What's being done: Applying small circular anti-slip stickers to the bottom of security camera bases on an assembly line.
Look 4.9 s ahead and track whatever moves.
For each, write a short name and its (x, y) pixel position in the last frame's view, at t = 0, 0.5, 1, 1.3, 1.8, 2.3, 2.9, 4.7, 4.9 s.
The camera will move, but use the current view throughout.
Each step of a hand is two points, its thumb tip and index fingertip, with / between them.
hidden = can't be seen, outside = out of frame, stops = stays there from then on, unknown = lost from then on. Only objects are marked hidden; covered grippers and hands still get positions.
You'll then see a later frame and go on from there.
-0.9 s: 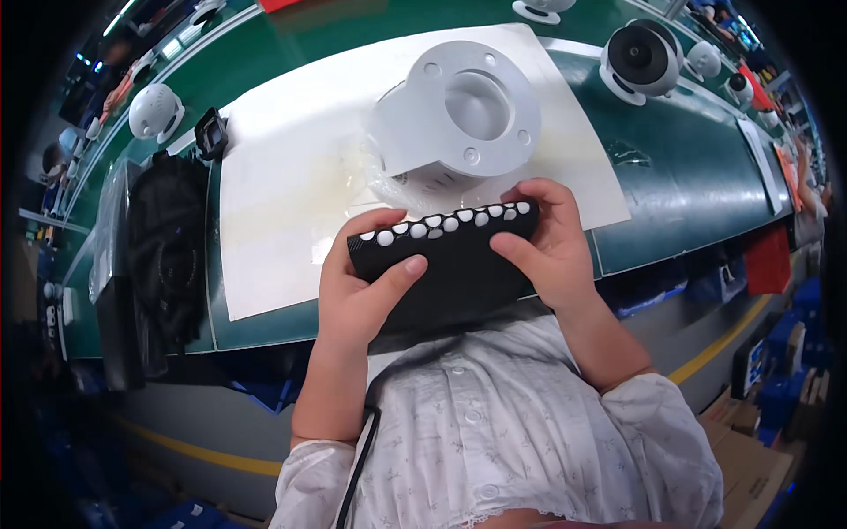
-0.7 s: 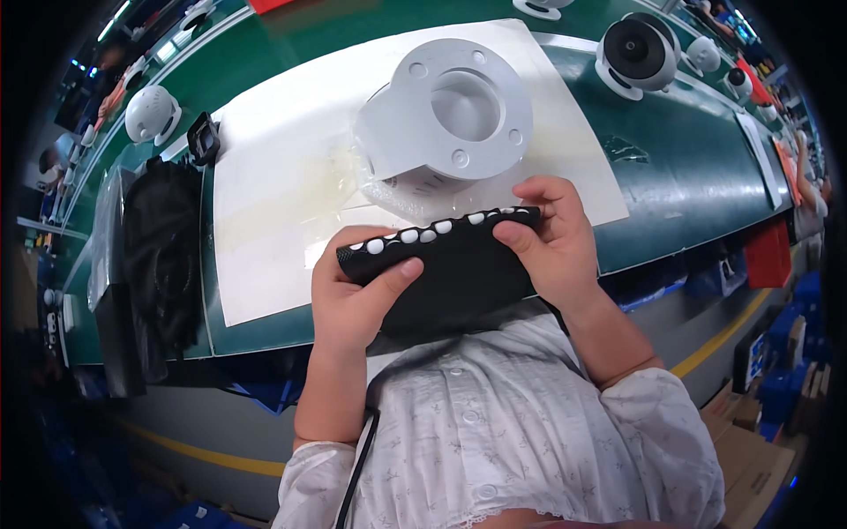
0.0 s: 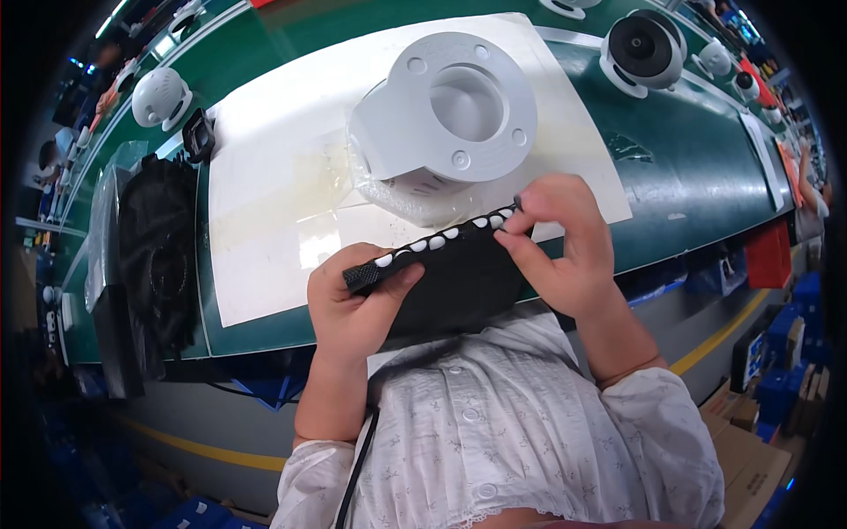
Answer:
black sticker sheet: (443, 271) (450, 270) (478, 261) (475, 261) (479, 277) (471, 292) (474, 289) (439, 262) (435, 262)
white security camera: (441, 116) (441, 116) (441, 116) (432, 128) (368, 112) (284, 123) (296, 137) outside outside
small round black sticker: hidden hidden (512, 62) (481, 67) (491, 55) (491, 55) (491, 55) hidden hidden
small round black sticker: hidden (474, 200) (530, 10) (473, 19) (415, 58) (395, 79) (395, 79) hidden hidden
small round black sticker: (517, 201) (501, 153) outside outside outside (406, 20) (475, 186) hidden hidden
left hand: (414, 268)/(397, 270) (421, 276)/(405, 265) (438, 266)/(419, 242) (436, 267)/(425, 244) (437, 275)/(426, 258) (443, 280)/(431, 260) (459, 261)/(450, 243) (388, 286)/(366, 265) (393, 289)/(374, 264)
right hand: (505, 238)/(517, 201) (496, 251)/(486, 159) (530, 72)/outside (504, 63)/outside (443, 59)/outside (471, 135)/(422, 77) (486, 264)/(494, 179) (492, 6)/(494, 7) (447, 17)/(460, 20)

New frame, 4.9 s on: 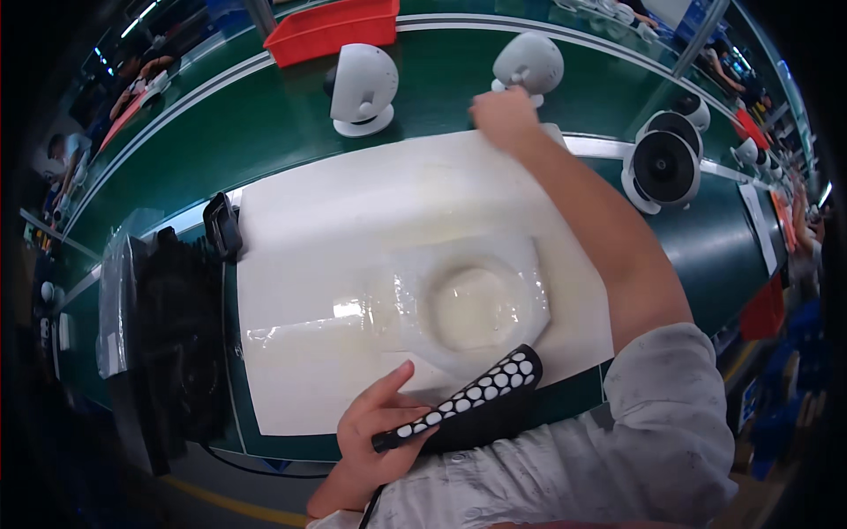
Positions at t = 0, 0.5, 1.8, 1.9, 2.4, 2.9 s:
black sticker sheet: (470, 407) (470, 406) (488, 419) (486, 417) (488, 419) (514, 414)
white security camera: (363, 89) (417, 80) (500, 309) stops
left hand: (433, 423)/(422, 410) (435, 417)/(422, 403) (470, 416)/(449, 407) (464, 413)/(446, 407) (462, 412)/(447, 410) (485, 412)/(469, 411)
right hand: (477, 117)/(488, 120) (409, 115)/(412, 104) (534, 394)/(552, 358) (539, 392)/(556, 360) (532, 403)/(546, 416) (578, 308)/(652, 235)

